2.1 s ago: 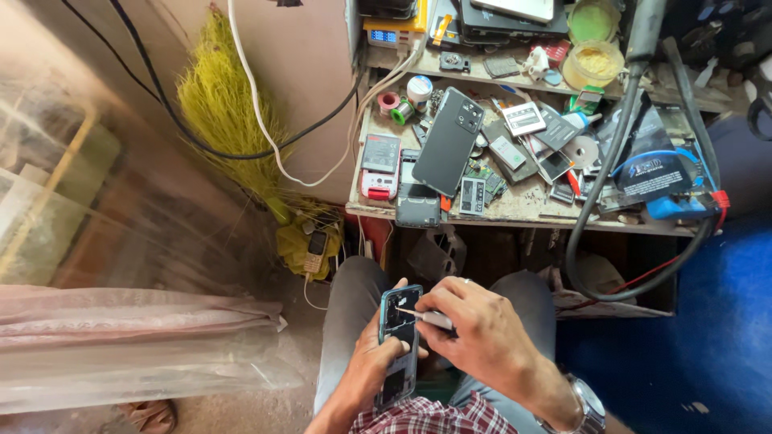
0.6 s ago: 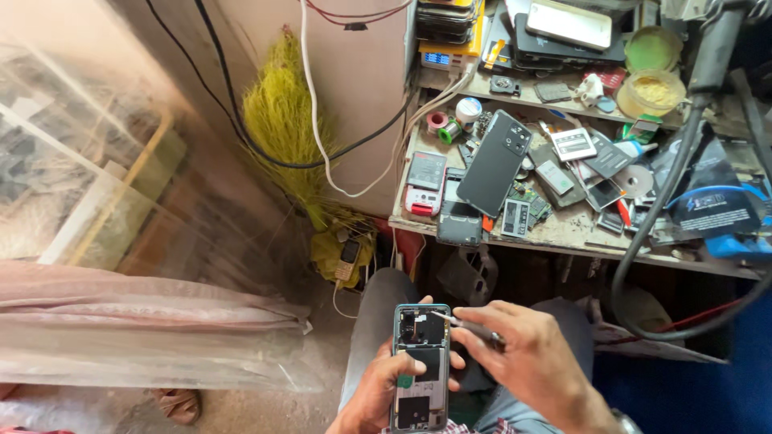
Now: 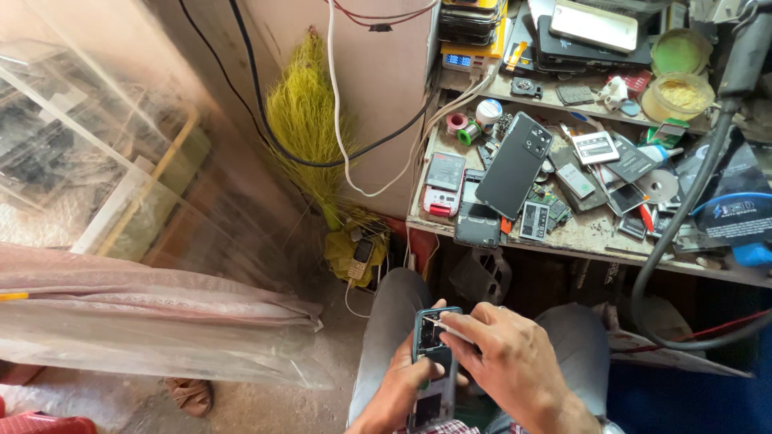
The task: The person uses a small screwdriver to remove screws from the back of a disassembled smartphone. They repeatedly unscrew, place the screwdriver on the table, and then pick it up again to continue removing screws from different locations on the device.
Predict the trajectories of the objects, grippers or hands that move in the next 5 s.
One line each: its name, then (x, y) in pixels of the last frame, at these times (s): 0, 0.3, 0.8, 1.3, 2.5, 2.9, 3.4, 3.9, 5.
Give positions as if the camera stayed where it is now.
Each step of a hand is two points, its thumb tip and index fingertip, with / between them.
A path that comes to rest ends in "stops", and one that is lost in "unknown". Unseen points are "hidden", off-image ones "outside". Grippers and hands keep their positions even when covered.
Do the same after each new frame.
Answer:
teal smartphone with back removed: (435, 365) (431, 350) (433, 348) (435, 349) (437, 361) (431, 362) (432, 365) (435, 371) (435, 353)
small precision screwdriver: (451, 329) (455, 331) (462, 333) (469, 337) (477, 335) (554, 273) (626, 215) (513, 324) (461, 327)
right hand: (445, 339)/(448, 319) (451, 339)/(459, 333) (455, 342)/(455, 317) (457, 347)/(456, 318) (460, 342)/(464, 323) (561, 287)/(564, 272) (620, 230)/(623, 223) (510, 333)/(509, 307) (459, 334)/(463, 322)

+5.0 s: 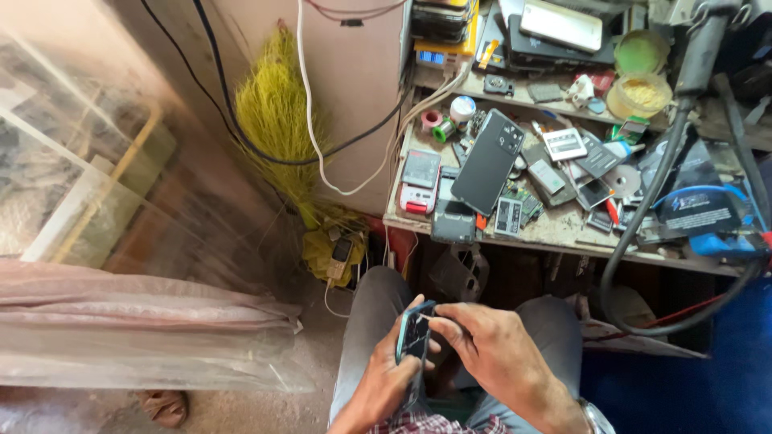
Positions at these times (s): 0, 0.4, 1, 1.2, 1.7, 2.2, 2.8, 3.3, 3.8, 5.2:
teal smartphone with back removed: (414, 348) (415, 340) (418, 347) (418, 349) (416, 354) (411, 356) (406, 362) (408, 366) (410, 368) (408, 350)
small precision screwdriver: (438, 322) (438, 321) (456, 333) (455, 335) (447, 330) (489, 303) (581, 199) (478, 318) (460, 326) (457, 326)
right hand: (436, 328)/(440, 316) (438, 332)/(438, 315) (445, 338)/(440, 308) (444, 339)/(439, 306) (443, 339)/(441, 312) (492, 307)/(492, 293) (580, 217)/(583, 212) (474, 325)/(473, 304) (448, 329)/(448, 308) (445, 334)/(446, 298)

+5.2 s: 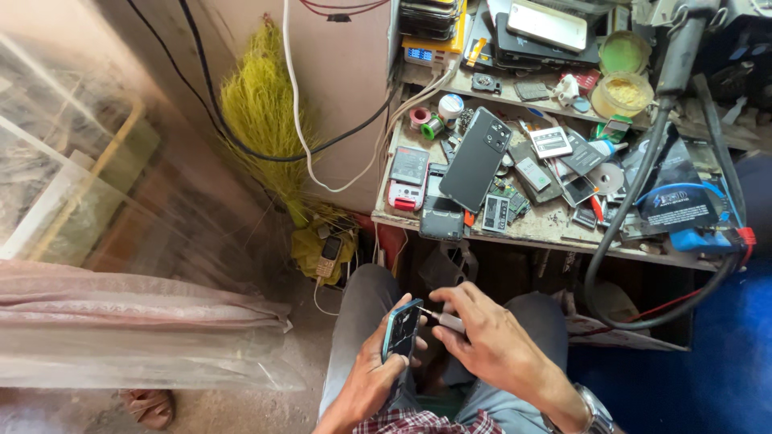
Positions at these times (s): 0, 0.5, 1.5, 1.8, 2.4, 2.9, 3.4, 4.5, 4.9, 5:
teal smartphone with back removed: (399, 345) (401, 350) (391, 357) (394, 360) (396, 362) (398, 347) (400, 347) (397, 355) stops
small precision screwdriver: (448, 321) (456, 320) (569, 197) (545, 249) (449, 321) (444, 317) (452, 317) (472, 308) (573, 225) (569, 216)
right hand: (436, 328)/(437, 292) (442, 324)/(443, 309) (565, 211)/(568, 206) (533, 262)/(536, 230) (438, 323)/(437, 306) (436, 323)/(440, 301) (440, 321)/(438, 291) (463, 311)/(466, 294) (561, 220)/(566, 213) (560, 217)/(567, 212)

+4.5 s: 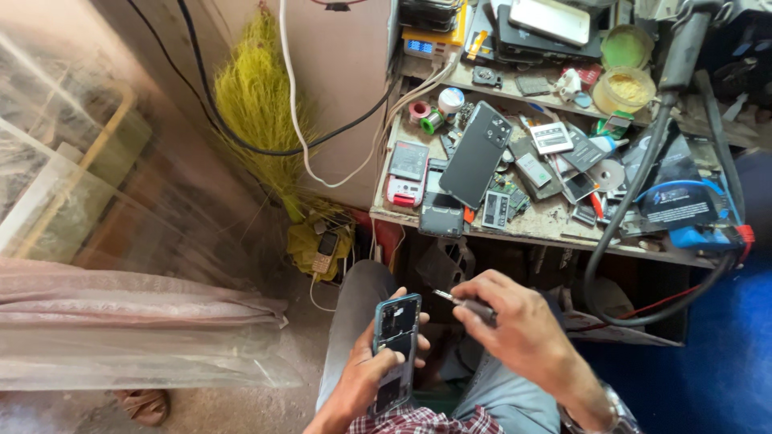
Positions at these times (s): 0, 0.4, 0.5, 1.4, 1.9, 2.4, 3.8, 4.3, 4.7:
teal smartphone with back removed: (394, 353) (390, 356) (391, 355) (386, 356) (394, 343) (390, 344) (395, 349) (379, 338) (377, 337)
small precision screwdriver: (470, 306) (572, 222) (568, 213) (449, 323) (431, 318) (436, 320) (473, 309) (567, 207) (565, 195)
left hand: (396, 356)/(401, 291) (390, 361)/(396, 294) (390, 362)/(397, 294) (383, 353)/(394, 289) (393, 358)/(401, 292) (392, 356)/(399, 291) (396, 353)/(400, 284) (363, 311)/(398, 293) (352, 302)/(390, 287)
right hand: (462, 309)/(464, 292) (560, 218)/(564, 210) (559, 215)/(565, 209) (437, 329)/(435, 309) (431, 325)/(441, 319) (428, 332)/(430, 296) (466, 313)/(471, 296) (562, 221)/(565, 212) (563, 215)/(570, 215)

